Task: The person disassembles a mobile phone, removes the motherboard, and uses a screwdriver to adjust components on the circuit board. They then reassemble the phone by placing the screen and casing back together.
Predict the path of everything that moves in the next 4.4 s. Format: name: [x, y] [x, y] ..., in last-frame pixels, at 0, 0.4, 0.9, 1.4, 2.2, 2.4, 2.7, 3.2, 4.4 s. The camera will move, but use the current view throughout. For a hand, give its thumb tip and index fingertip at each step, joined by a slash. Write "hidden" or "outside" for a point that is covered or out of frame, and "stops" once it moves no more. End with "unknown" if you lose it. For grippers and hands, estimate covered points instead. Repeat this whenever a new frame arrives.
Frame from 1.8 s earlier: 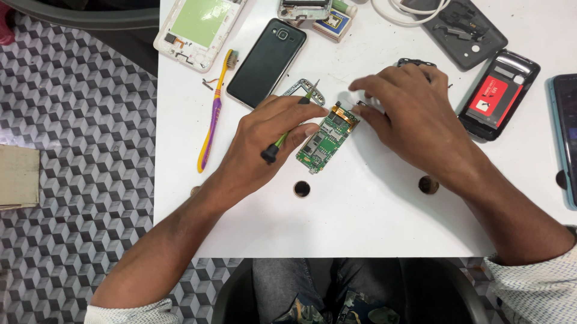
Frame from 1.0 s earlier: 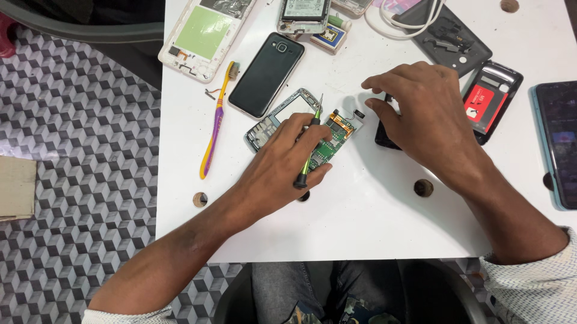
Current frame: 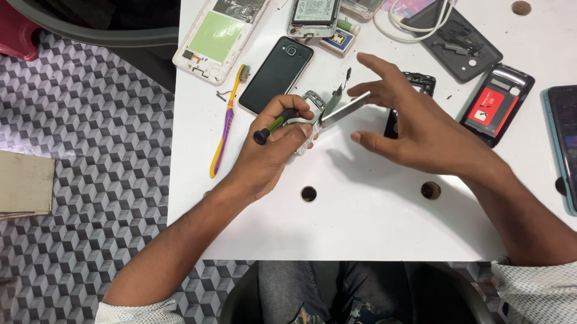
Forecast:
phone motherboard with screen and keypad contacts: [330, 117] [338, 131] [338, 141] [334, 147] [319, 147] [321, 144] [321, 144] [321, 144] [336, 136]
green and black screwdriver: [281, 121] [295, 128] [290, 128] [299, 136] [298, 146] [287, 133] [311, 138] [329, 123] [416, 51]
left hand: [309, 131]/[307, 112] [317, 143]/[325, 122] [322, 138]/[319, 124] [320, 138]/[319, 128] [310, 145]/[317, 133] [292, 134]/[305, 112] [318, 140]/[325, 103] [322, 138]/[323, 89] [322, 156]/[339, 132]
right hand: [362, 142]/[367, 59] [358, 119]/[352, 77] [353, 123]/[347, 113] [355, 131]/[356, 117] [354, 129]/[352, 100] [354, 112]/[355, 90] [337, 161]/[317, 103] [327, 160]/[313, 130] [405, 80]/[393, 74]

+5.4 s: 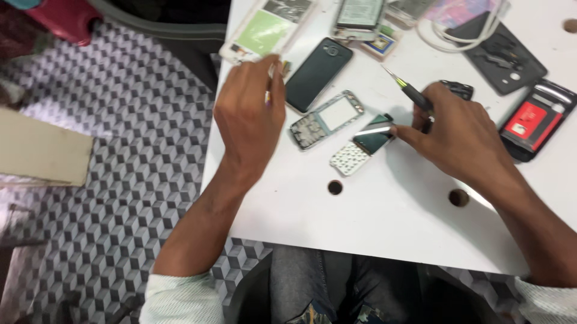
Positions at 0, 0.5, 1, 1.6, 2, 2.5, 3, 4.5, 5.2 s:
green and black screwdriver: [415, 95] [415, 93] [410, 96] [419, 96] [421, 94] [420, 95] [420, 95] [418, 94] [420, 85]
yellow and purple toothbrush: [270, 95] [277, 88] [306, 82] [329, 147] [319, 147] [315, 153] [331, 148] [289, 110] [272, 94]
left hand: [281, 70]/[277, 62] [278, 104]/[268, 107] [308, 97]/[301, 82] [325, 159]/[343, 135] [321, 159]/[337, 140] [315, 161]/[329, 142] [328, 156]/[342, 137] [281, 123]/[290, 99] [264, 98]/[265, 84]
right hand: [398, 136]/[421, 126] [394, 136]/[422, 124] [394, 131]/[415, 122] [396, 135]/[420, 126] [396, 134]/[421, 126] [397, 135]/[420, 126] [396, 136]/[419, 127] [396, 133]/[419, 127] [402, 105]/[420, 108]

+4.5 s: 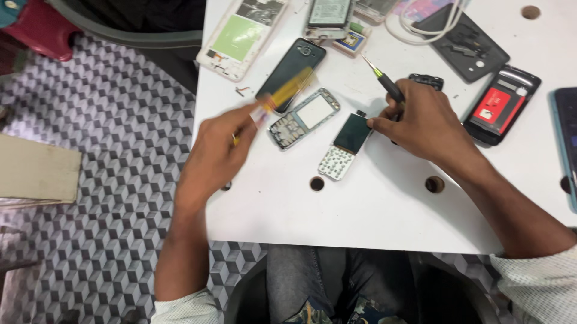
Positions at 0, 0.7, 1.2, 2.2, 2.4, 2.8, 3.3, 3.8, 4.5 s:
phone motherboard with screen and keypad contacts: [345, 147] [345, 147] [345, 147] [345, 147] [345, 147] [345, 147] [345, 147] [334, 154] [334, 158]
green and black screwdriver: [389, 86] [388, 76] [354, 89] [298, 150] [408, 244] outside [317, 245] [279, 100] [277, 137]
yellow and purple toothbrush: [265, 110] [247, 96] [241, 110] stops
left hand: [257, 123]/[264, 99] [240, 101]/[240, 87] [308, 100]/[336, 66] [346, 145]/[329, 124] [443, 247]/[496, 271] outside [357, 253]/[359, 230] [298, 80]/[303, 53] [297, 121]/[293, 104]
right hand: [372, 125]/[393, 117] [373, 97]/[391, 98] [362, 107]/[349, 76] [391, 101]/[400, 75] [344, 82]/[349, 56] [323, 69]/[321, 43] [353, 126]/[360, 120] [342, 198]/[321, 139] [345, 177]/[360, 122]

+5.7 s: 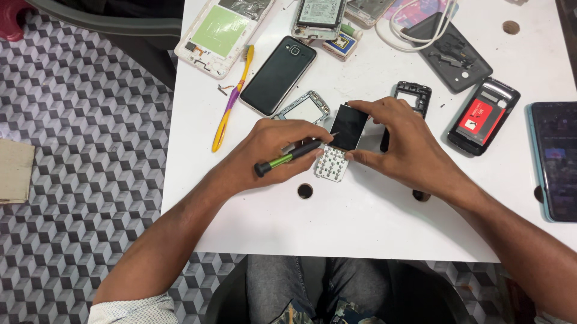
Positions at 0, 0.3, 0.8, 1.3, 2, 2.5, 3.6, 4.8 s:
green and black screwdriver: [295, 154] [291, 159] [279, 146] [283, 129] [297, 129] [287, 96] [299, 112] [300, 109]
black phone mid-frame: [408, 106] [408, 106] [408, 106] [408, 106] [408, 106] [408, 106] [398, 110] [388, 92]
small black speaker module: [403, 132] [403, 132] [403, 132] [403, 132] [403, 132] [403, 132] [403, 132] [388, 127]
left hand: [320, 156]/[327, 137] [319, 160]/[317, 149] [306, 138]/[306, 129] [286, 118]/[302, 102] [294, 115]/[300, 100] [286, 107]/[288, 73] [304, 122]/[310, 92] [300, 117]/[307, 89]
right hand: [350, 165]/[350, 110] [347, 166]/[351, 113] [344, 166]/[353, 112] [363, 118]/[369, 98] [427, 74]/[430, 71] [422, 83]/[436, 63] [422, 83]/[419, 70] [398, 142]/[386, 106]

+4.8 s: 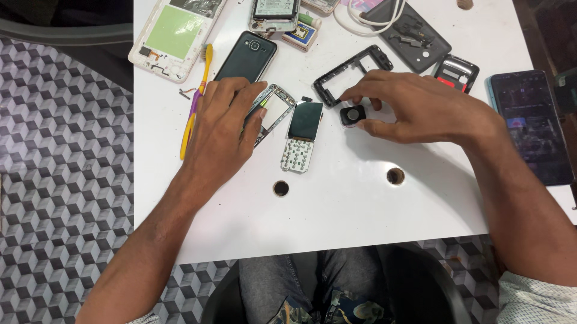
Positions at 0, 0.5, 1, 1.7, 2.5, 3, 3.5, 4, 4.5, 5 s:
green and black screwdriver: [259, 106] [261, 109] [254, 114] [245, 122] stops
small black speaker module: [352, 114] [351, 117] [321, 140] [313, 150] [319, 152] [318, 151] [317, 149] [327, 158] [320, 161] [320, 163]
left hand: [262, 114]/[263, 85] [261, 108]/[263, 78] [308, 141]/[309, 127] [285, 142]/[303, 144] [305, 157]/[311, 147] [304, 157]/[310, 145] [304, 154]/[310, 142] [318, 177]/[319, 163] [322, 182]/[311, 173] [307, 179]/[305, 168]
right hand: [365, 128]/[349, 93] [367, 130]/[347, 100] [338, 137]/[315, 138] [326, 159]/[321, 155] [326, 160]/[321, 155] [327, 160]/[319, 151] [323, 159]/[317, 152] [344, 159]/[334, 152] [336, 166]/[327, 158] [338, 164]/[327, 159]

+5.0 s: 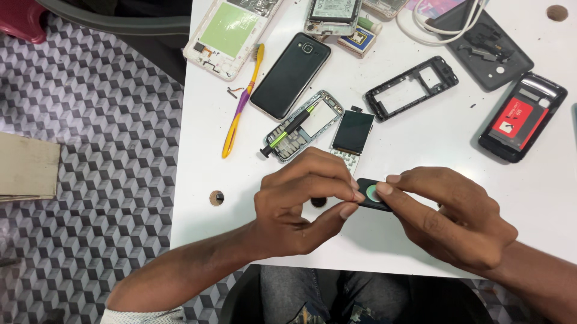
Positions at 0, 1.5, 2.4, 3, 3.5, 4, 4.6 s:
small black speaker module: [375, 193] [372, 186] [364, 181] [365, 187] [365, 193] stops
left hand: [355, 206]/[355, 195] [356, 198]/[354, 177] [346, 170]/[349, 151] [353, 177]/[354, 150] [359, 187]/[354, 173] [357, 185]/[348, 171] [354, 190]/[347, 179]
right hand: [390, 189]/[381, 185] [388, 191]/[375, 180] [377, 177]/[374, 170] [375, 183]/[374, 172] [387, 172]/[375, 178] [372, 189]/[369, 181] [382, 181]/[372, 166]

